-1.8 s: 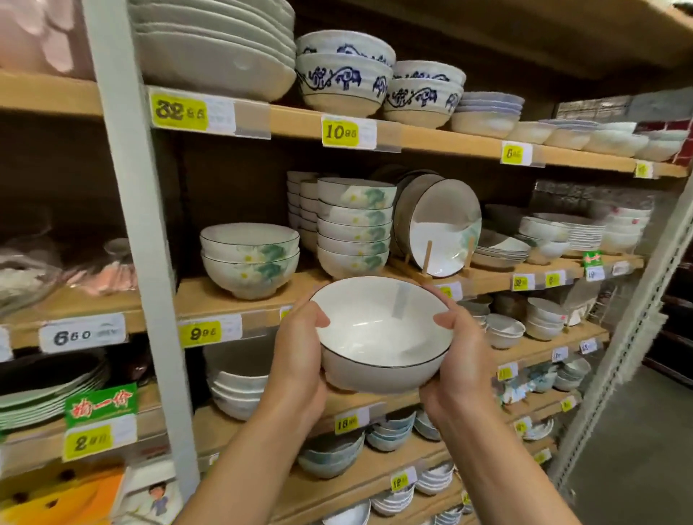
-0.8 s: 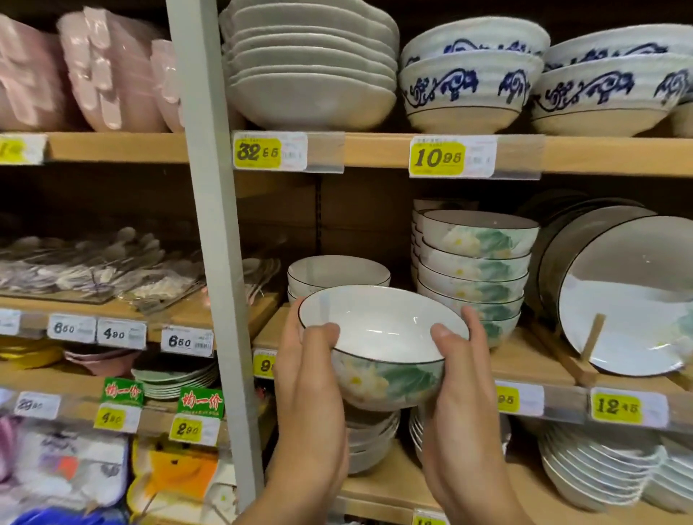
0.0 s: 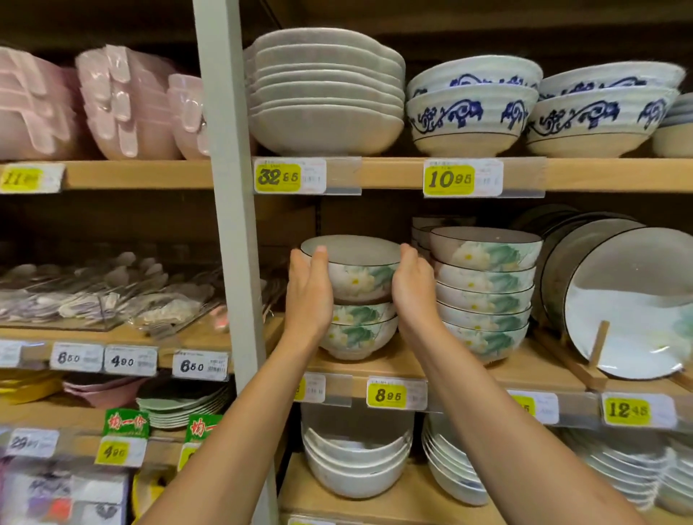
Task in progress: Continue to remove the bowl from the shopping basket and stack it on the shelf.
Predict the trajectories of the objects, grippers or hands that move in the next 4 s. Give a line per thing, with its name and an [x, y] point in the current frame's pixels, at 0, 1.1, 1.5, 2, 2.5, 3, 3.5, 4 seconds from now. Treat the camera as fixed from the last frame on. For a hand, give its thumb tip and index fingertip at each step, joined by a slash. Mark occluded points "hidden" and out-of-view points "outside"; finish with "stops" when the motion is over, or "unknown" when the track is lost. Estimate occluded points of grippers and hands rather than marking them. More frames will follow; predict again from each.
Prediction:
white bowl with green floral print: [353, 267] [349, 283] stops
left hand: [320, 246]/[324, 252] [309, 267]/[314, 272] [303, 275]/[288, 272] [179, 460]/[261, 469] outside outside outside outside
right hand: [403, 243]/[386, 251] [405, 262]/[397, 268] [400, 265]/[405, 263] [449, 435]/[404, 433] outside outside outside outside

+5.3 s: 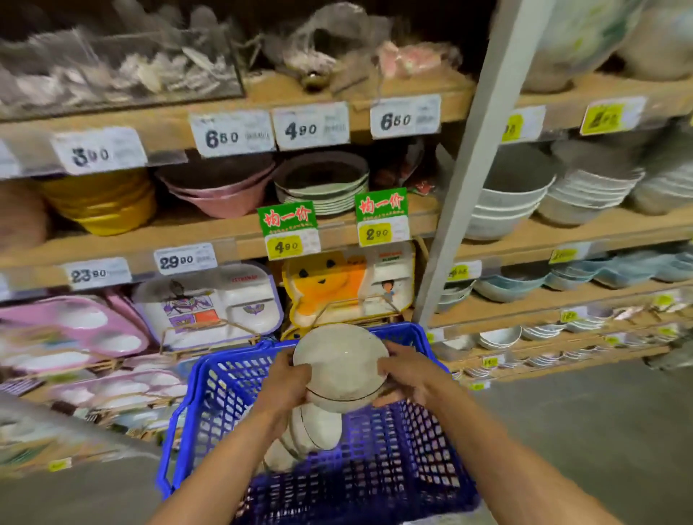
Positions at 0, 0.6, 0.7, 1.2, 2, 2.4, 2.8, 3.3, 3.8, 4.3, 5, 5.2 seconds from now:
white bowl with green floral print: [341, 368] [384, 333] [412, 336] [678, 319] outside [668, 76] [641, 69] [677, 9] outside outside outside outside
left hand: [311, 372]/[310, 352] [317, 351]/[330, 326] [343, 356]/[360, 334] outside outside outside outside outside outside outside outside outside
right hand: [377, 376]/[364, 351] [432, 340]/[411, 316] [476, 345]/[449, 306] outside outside outside outside outside outside outside outside outside

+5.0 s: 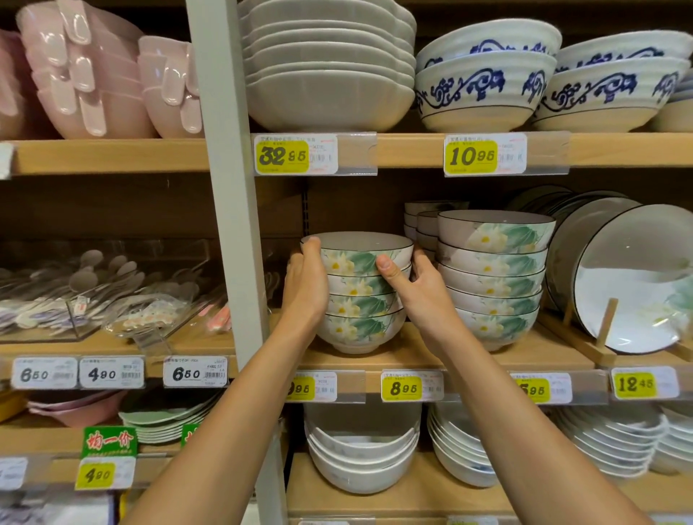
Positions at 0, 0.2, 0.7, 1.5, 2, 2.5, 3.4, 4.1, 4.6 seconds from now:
white bowl with green floral print: [361, 285] [361, 285] [361, 285] [361, 285] [353, 264] [349, 252] [351, 239] stops
white bowl with green floral print: [357, 255] [356, 255] [357, 256] [356, 256] [351, 242] [348, 233] [351, 223] stops
stack of two floral bowls: [362, 324] [362, 324] [362, 324] [360, 326] [353, 300] [350, 283] [350, 265] [352, 263] [353, 259]
left hand: [313, 234]/[328, 251] [312, 233]/[328, 251] [314, 235]/[330, 251] [332, 261]/[303, 247] [319, 251]/[324, 251] [317, 254]/[309, 252] [332, 247]/[340, 245] [329, 243]/[339, 246] [310, 259]/[318, 262]
right hand: [375, 257]/[388, 246] [375, 259]/[387, 246] [376, 258]/[388, 246] [346, 300]/[382, 260] [337, 276]/[350, 280] [332, 258]/[384, 239] [342, 245]/[384, 238] [342, 244]/[384, 235] [369, 245]/[366, 247]

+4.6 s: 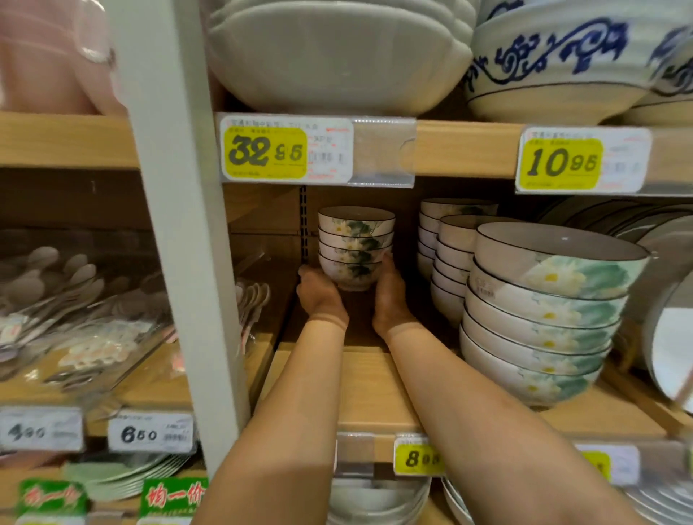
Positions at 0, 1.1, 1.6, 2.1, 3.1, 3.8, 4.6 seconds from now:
left hand: [307, 269]/[316, 271] outside unknown
right hand: [379, 254]/[374, 253] outside outside outside outside outside outside

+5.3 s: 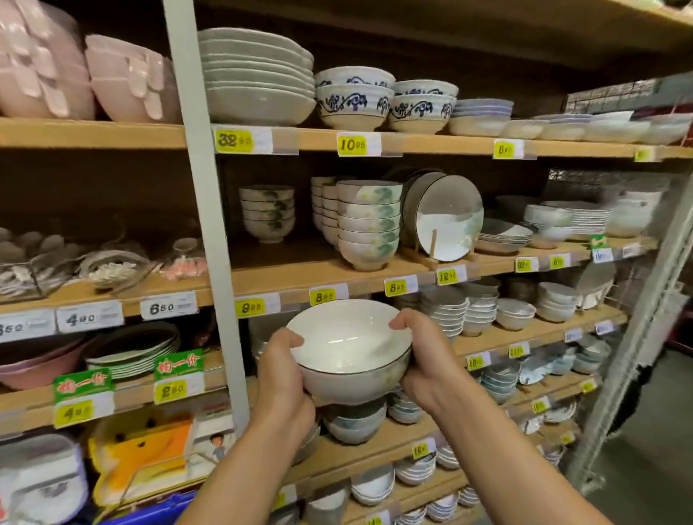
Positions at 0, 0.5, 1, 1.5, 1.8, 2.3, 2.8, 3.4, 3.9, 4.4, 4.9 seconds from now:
white bowl with green floral print: [349, 351] [316, 273] [288, 256] [287, 254] [282, 249] [275, 241] stops
left hand: [304, 340]/[313, 324] [277, 250]/[270, 243] [270, 251]/[259, 239] [262, 242]/[269, 240] [268, 244]/[245, 244] [263, 244]/[253, 245] [265, 246]/[252, 246] [245, 312]/[263, 304] outside outside outside
right hand: [388, 331]/[374, 318] [345, 259]/[336, 252] [313, 243]/[313, 231] [308, 242]/[319, 235] [304, 239]/[315, 237] [300, 234]/[297, 233] [299, 234]/[297, 236] [346, 274]/[329, 277] [245, 456]/[229, 479] outside outside

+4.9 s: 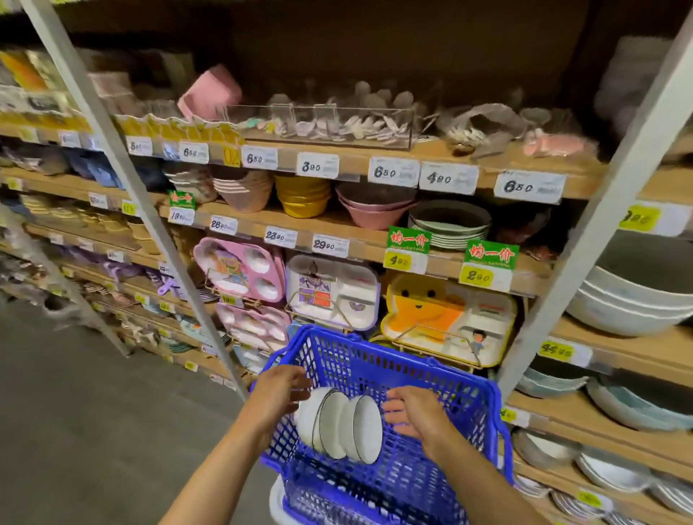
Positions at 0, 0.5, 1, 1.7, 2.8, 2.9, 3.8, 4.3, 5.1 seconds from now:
white bowl with green floral print: [363, 429] [363, 429] [364, 428] [379, 400] [538, 379] [604, 405] outside outside outside
left hand: [299, 369]/[310, 375] [342, 367]/[346, 371] [365, 406]/[351, 400] [367, 388]/[359, 382] [490, 322]/[513, 324] [549, 339]/[571, 344] outside outside outside
right hand: [395, 396]/[386, 401] [399, 400]/[391, 403] [375, 434]/[377, 448] [387, 420]/[387, 415] [606, 421]/[602, 380] outside/[686, 400] outside outside outside

